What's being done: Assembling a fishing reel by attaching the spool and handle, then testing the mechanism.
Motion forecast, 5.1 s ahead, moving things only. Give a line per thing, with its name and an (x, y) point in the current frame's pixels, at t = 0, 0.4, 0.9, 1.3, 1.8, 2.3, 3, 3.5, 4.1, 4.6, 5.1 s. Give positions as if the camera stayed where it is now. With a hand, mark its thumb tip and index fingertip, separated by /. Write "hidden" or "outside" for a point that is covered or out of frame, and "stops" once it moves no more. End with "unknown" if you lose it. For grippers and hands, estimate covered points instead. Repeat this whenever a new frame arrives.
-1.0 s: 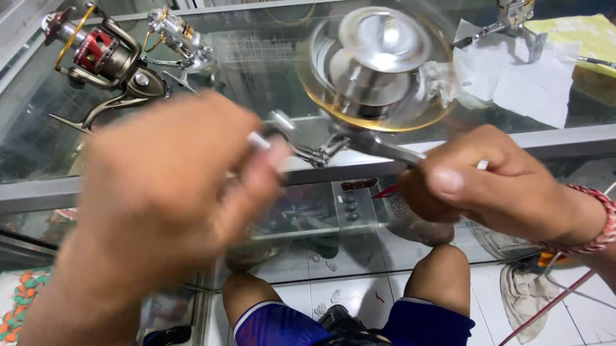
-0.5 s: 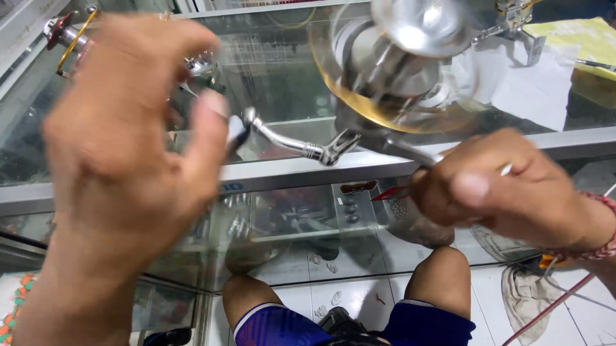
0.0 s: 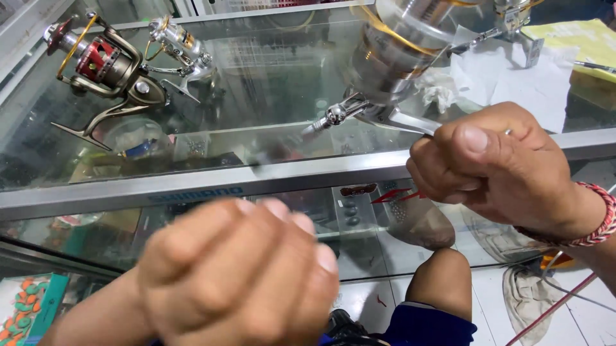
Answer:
silver spinning reel with gold bail: (395, 58) (405, 68) (394, 83) (405, 61) (347, 94) (305, 94) (325, 106) (327, 74) (308, 77) stops
crumpled white tissue: (436, 89) (436, 89) (436, 89) (436, 89) (436, 89) (436, 89) (436, 89) (432, 91) (384, 49) (310, 35) (336, 48)
left hand: (324, 266)/(331, 250) (309, 175)/(310, 170) (260, 142)/(239, 112) (328, 203)/(312, 218) (368, 192)/(309, 57) (338, 120)/(341, 106) (358, 146)/(350, 104) (338, 117)/(322, 47) (304, 114)/(301, 68) (308, 120)/(303, 68) (313, 118)/(311, 51)
right hand: (461, 136)/(491, 178) (476, 168)/(498, 215) (475, 194)/(503, 228) (457, 167)/(485, 194) (375, 202)/(418, 226) (385, 146)/(383, 129) (373, 158)/(362, 157) (404, 100)/(401, 79) (394, 50)/(398, 41) (343, 62)/(318, 49) (341, 70)/(326, 52)

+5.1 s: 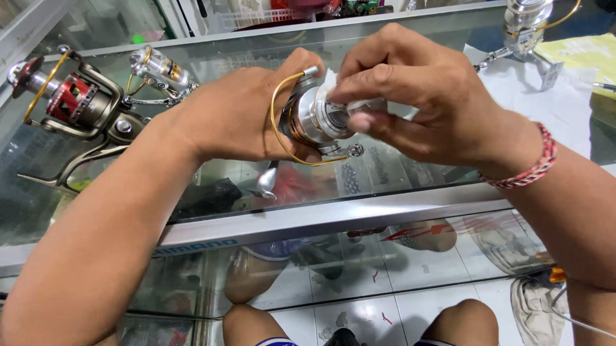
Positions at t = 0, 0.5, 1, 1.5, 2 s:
crumpled white tissue: (348, 96) (373, 83) (327, 110) (397, 138) hidden
left hand: (319, 161)/(314, 86) (326, 161)/(307, 90) stops
right hand: (353, 116)/(334, 95) (358, 103)/(375, 61) (346, 128)/(329, 120) (356, 90)/(369, 101) (350, 114)/(366, 104)

